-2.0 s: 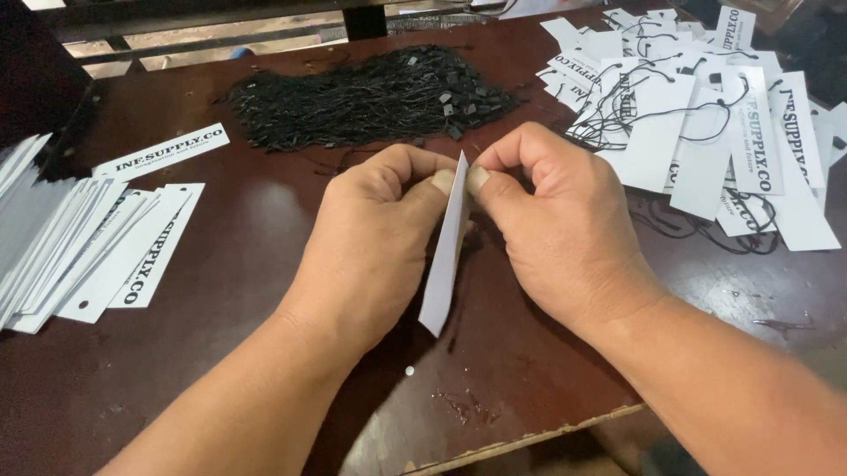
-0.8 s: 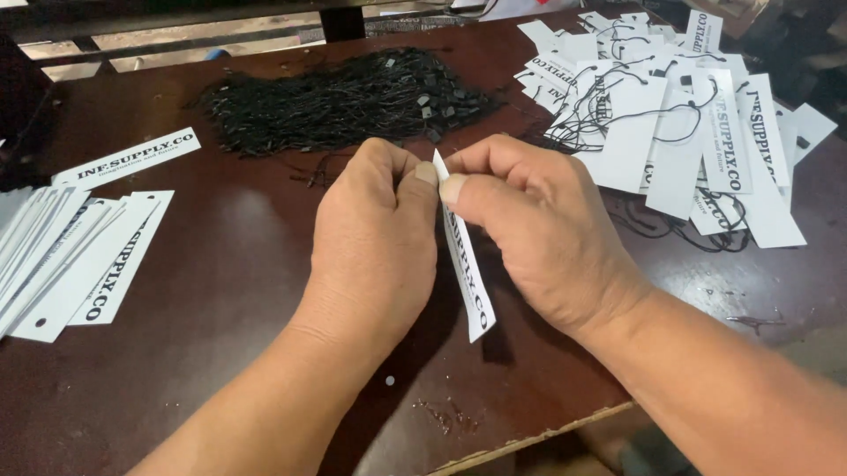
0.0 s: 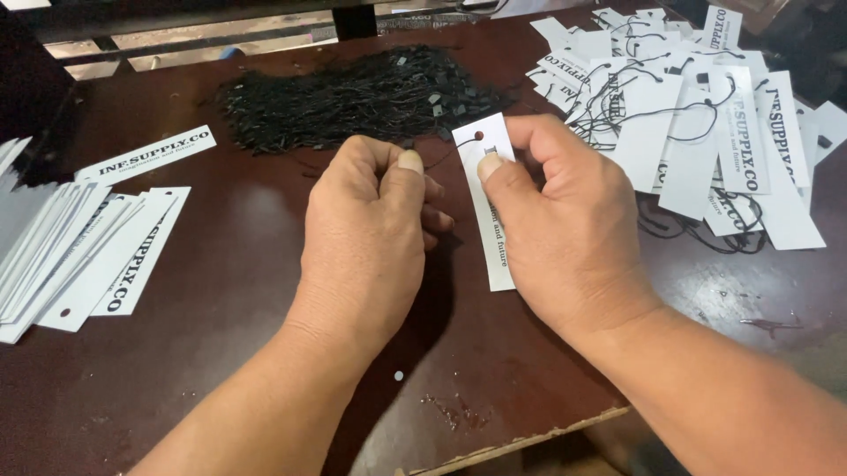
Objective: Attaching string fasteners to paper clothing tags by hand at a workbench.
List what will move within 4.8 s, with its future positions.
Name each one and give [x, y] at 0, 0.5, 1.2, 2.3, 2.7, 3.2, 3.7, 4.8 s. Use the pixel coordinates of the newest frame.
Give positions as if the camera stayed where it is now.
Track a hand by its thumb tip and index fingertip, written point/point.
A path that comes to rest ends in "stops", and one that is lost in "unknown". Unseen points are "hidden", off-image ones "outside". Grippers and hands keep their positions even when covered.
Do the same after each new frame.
white printed paper tag: [490, 202] [499, 188] [642, 96] [652, 114] [655, 120] stops
black string fastener: [447, 149] [453, 132] [624, 33] [633, 61] [637, 70] stops
left hand: [410, 158]/[420, 180] [386, 157]/[400, 172] [399, 170]/[402, 199] [349, 149]/[358, 164] [357, 165]/[370, 174] [384, 177]/[390, 167] [398, 184]/[401, 180] [311, 161]/[333, 167]
right hand: [496, 162]/[481, 158] [505, 165]/[528, 102] [661, 80]/[656, 37] [617, 115]/[602, 84] [447, 155]/[425, 141] [440, 178]/[435, 176] [453, 180]/[454, 187] [581, 124]/[565, 115]

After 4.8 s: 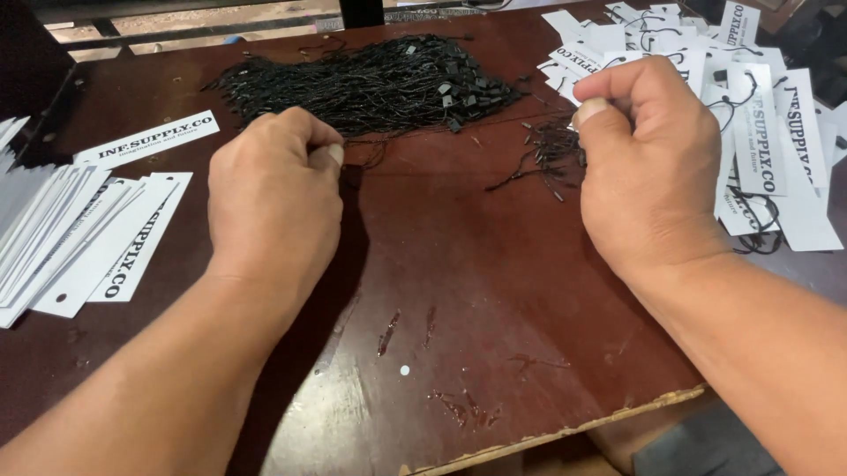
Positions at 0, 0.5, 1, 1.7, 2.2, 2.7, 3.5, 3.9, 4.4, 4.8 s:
black string fastener: hidden [418, 173] [427, 169] [441, 163] [436, 174] [436, 175] [442, 175] stops
left hand: [317, 146]/[338, 153] [346, 140]/[357, 152] [428, 173]/[442, 158] [439, 175]/[452, 149] [264, 119]/[259, 107] [19, 170]/outside outside outside [34, 203]/outside outside
right hand: [596, 112]/[581, 102] [554, 143]/[528, 140] [470, 165]/[438, 154] [452, 200]/[455, 199] [456, 189]/[462, 206] [458, 192]/[462, 209] [462, 193]/[466, 212] stops

